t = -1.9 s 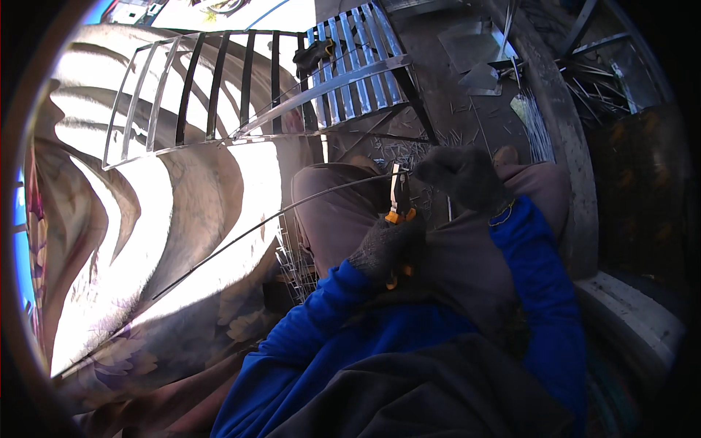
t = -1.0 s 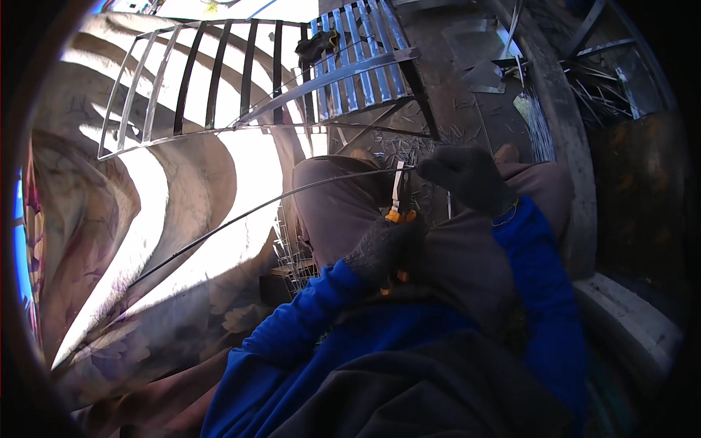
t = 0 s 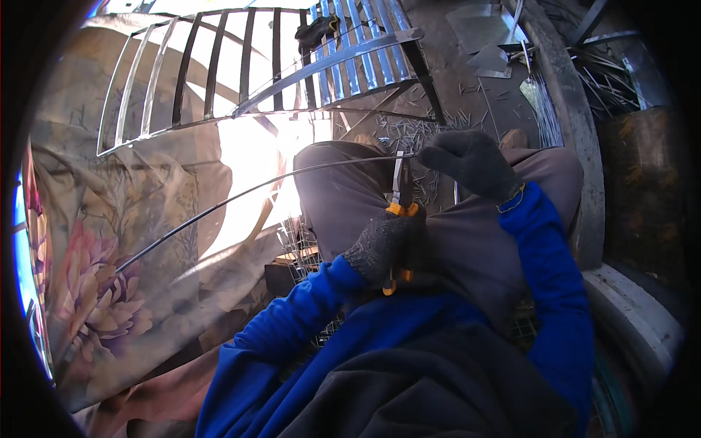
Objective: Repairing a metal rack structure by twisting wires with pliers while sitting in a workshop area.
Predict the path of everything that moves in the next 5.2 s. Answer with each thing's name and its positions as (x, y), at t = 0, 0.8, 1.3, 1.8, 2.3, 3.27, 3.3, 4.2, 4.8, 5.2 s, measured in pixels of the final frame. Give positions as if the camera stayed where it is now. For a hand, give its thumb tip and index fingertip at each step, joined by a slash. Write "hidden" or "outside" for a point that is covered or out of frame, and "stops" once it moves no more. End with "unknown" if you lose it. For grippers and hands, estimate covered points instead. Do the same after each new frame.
orange and black pliers: (401, 211) (392, 191) (379, 197) (339, 200) (362, 207) (419, 253) (416, 256) (434, 230) (432, 224) (443, 224)
long metal wire with cross stubs: (298, 171) (317, 140) (330, 162) (338, 193) (350, 201) (308, 192) (298, 197) (300, 136) (404, 102) (507, 88)
left hand: (415, 225)/(420, 226) (403, 204)/(420, 184) (390, 201)/(402, 182) (312, 181)/(352, 173) (345, 190)/(369, 176) (246, 181)/(281, 157) (233, 186)/(266, 162) (229, 133)/(373, 96) (354, 85)/(447, 127) (475, 101)/(491, 118)
right hand: (422, 159)/(432, 161) (420, 139)/(424, 138) (441, 166)/(454, 138) (439, 193)/(439, 169) (390, 265)/(396, 224) (445, 296)/(442, 271) (445, 300)/(442, 277) (437, 274)/(446, 253) (440, 259)/(449, 233) (430, 259)/(425, 241)

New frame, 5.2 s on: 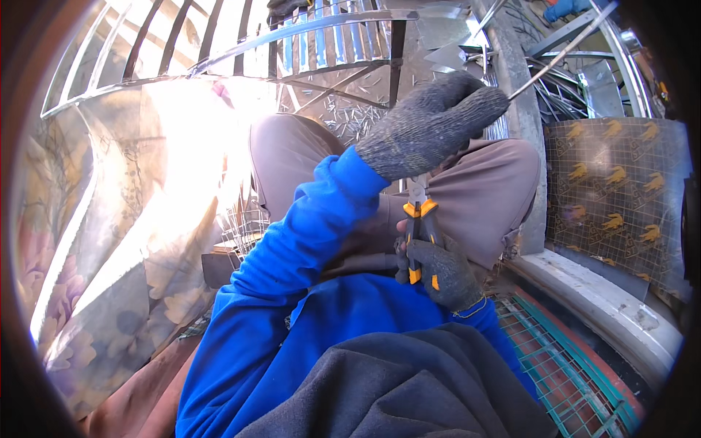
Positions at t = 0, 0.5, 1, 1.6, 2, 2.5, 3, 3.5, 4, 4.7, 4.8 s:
orange and black pliers: (421, 211) (443, 204) (430, 227) (429, 234) (426, 233) (432, 233) (427, 245) (428, 249) (432, 237) stops
long metal wire with cross stubs: (515, 95) (480, 122) (490, 147) (486, 158) (481, 154) (478, 149) (478, 187) (479, 190) (479, 171) (484, 172) (485, 176)
left hand: (491, 101)/(488, 117) (422, 154)/(421, 156) (414, 163)/(411, 166) (415, 176)/(408, 173) (411, 174)/(402, 174) (415, 197)/(403, 183) (413, 210)/(392, 194) (412, 213)/(398, 197) (418, 199)/(403, 189) (420, 200)/(391, 197) (420, 201)/(392, 197)
right hand: (411, 245)/(400, 228) (430, 243)/(414, 218) (410, 273)/(401, 227) (411, 280)/(401, 231) (412, 283)/(401, 236) (416, 277)/(401, 246) (421, 273)/(396, 243) (405, 275)/(398, 266) (411, 252)/(410, 256) (418, 261)/(414, 255) (417, 264)/(414, 256)

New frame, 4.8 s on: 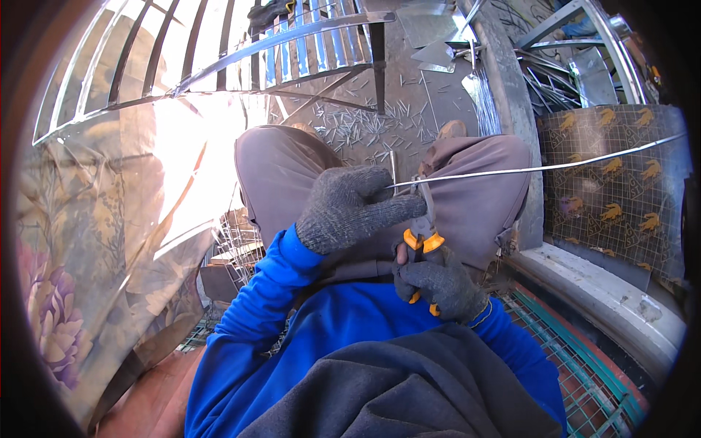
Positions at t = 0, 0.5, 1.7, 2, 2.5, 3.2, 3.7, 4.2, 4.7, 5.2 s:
orange and black pliers: (423, 242) (417, 234) (431, 245) (427, 254) (416, 258) (427, 250) (424, 262) (424, 254) (422, 235) (432, 212)
long metal wire with cross stubs: (471, 175) (469, 167) (472, 199) (468, 201) (469, 200) (472, 197) (467, 202) (464, 188) (395, 123) (381, 112)
left hand: (404, 205)/(375, 203) (402, 198)/(377, 198) (408, 217)/(378, 213) (401, 227)/(377, 216) (406, 227)/(382, 213) (415, 223)/(400, 211) (411, 223)/(382, 218) (416, 221)/(395, 221) (395, 187)/(373, 188) (376, 175)/(378, 181)
right hand: (405, 270)/(402, 262) (404, 250)/(395, 231) (403, 244)/(396, 241) (395, 258)/(392, 262) (396, 261)/(383, 265) (403, 252)/(399, 260) (398, 268)/(397, 281) (398, 259)/(393, 269) (399, 244)/(399, 246) (418, 218)/(405, 211)

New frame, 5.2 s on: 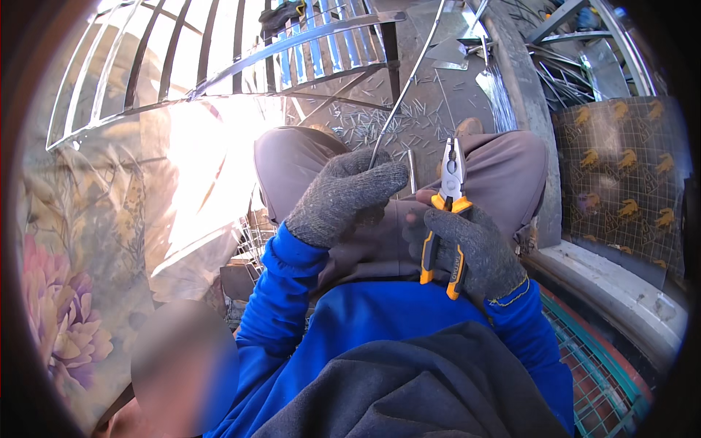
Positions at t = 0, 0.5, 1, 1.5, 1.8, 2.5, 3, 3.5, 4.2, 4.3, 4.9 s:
orange and black pliers: (450, 206) (453, 193) (381, 178) (378, 203) (342, 182) (351, 180) (314, 138) (386, 175) (400, 140) (395, 139) (388, 146)
long metal wire with cross stubs: (396, 107) (406, 83) (367, 69) (518, 94) (499, 99) (422, 34) (482, 52) (410, 50) (326, 83) (325, 82) (317, 82)
left hand: (394, 169)/(396, 176) (410, 176)/(401, 153) (373, 150)/(396, 153) (411, 192)/(415, 184) (368, 174)/(382, 158) (375, 179)/(376, 154) (339, 140)/(346, 128) (401, 180)/(404, 168) (417, 144)/(423, 150) (413, 145)/(418, 152) (402, 154)/(409, 164)
right hand: (436, 212)/(424, 206) (425, 220)/(424, 198) (420, 192)/(423, 153) (450, 142)/(442, 118) (422, 150)/(416, 140) (444, 66)/(438, 51) (486, 60)/(475, 58) (427, 81)/(419, 75) (408, 98)/(406, 87) (408, 98)/(407, 87) (407, 104)/(401, 94)

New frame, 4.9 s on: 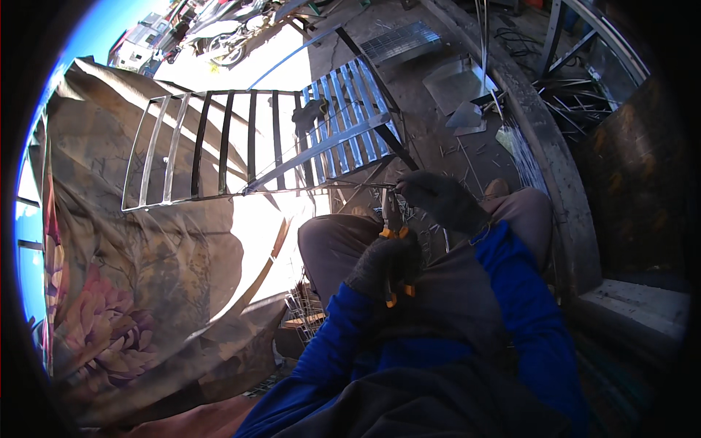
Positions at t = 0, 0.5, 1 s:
left hand: (404, 238)/(414, 245) (414, 249)/(414, 252) (413, 252)/(419, 252)

